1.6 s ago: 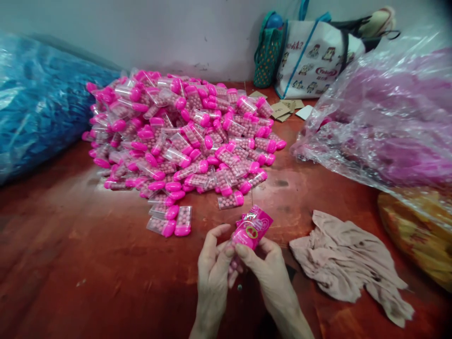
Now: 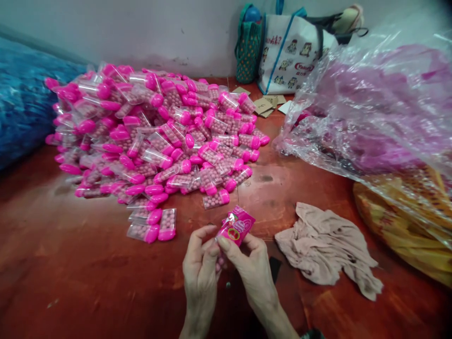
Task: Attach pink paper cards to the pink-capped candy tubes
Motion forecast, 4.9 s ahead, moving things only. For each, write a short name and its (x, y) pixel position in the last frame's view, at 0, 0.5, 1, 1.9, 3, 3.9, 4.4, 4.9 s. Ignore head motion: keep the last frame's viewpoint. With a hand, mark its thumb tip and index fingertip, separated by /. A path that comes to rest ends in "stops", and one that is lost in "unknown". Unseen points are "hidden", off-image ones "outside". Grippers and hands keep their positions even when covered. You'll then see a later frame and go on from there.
pink-capped candy tube: (220, 260) (225, 266) (223, 272) (213, 273) (222, 261) (214, 259) hidden hidden
pink printed card sleeve: (236, 227) (237, 224) (230, 229) (194, 244) (211, 244) (218, 262) hidden hidden
left hand: (219, 239)/(216, 234) (215, 242)/(221, 232) (219, 254)/(216, 241) (198, 250)/(211, 240) (223, 258)/(240, 251) (230, 273)/(239, 261) unknown
right hand: (221, 239)/(219, 245) (222, 240)/(219, 246) (223, 247)/(213, 252) (203, 282)/(200, 290) (216, 273)/(214, 296) (224, 286)/(212, 293) (236, 278)/(233, 278) (311, 251)/(307, 246)

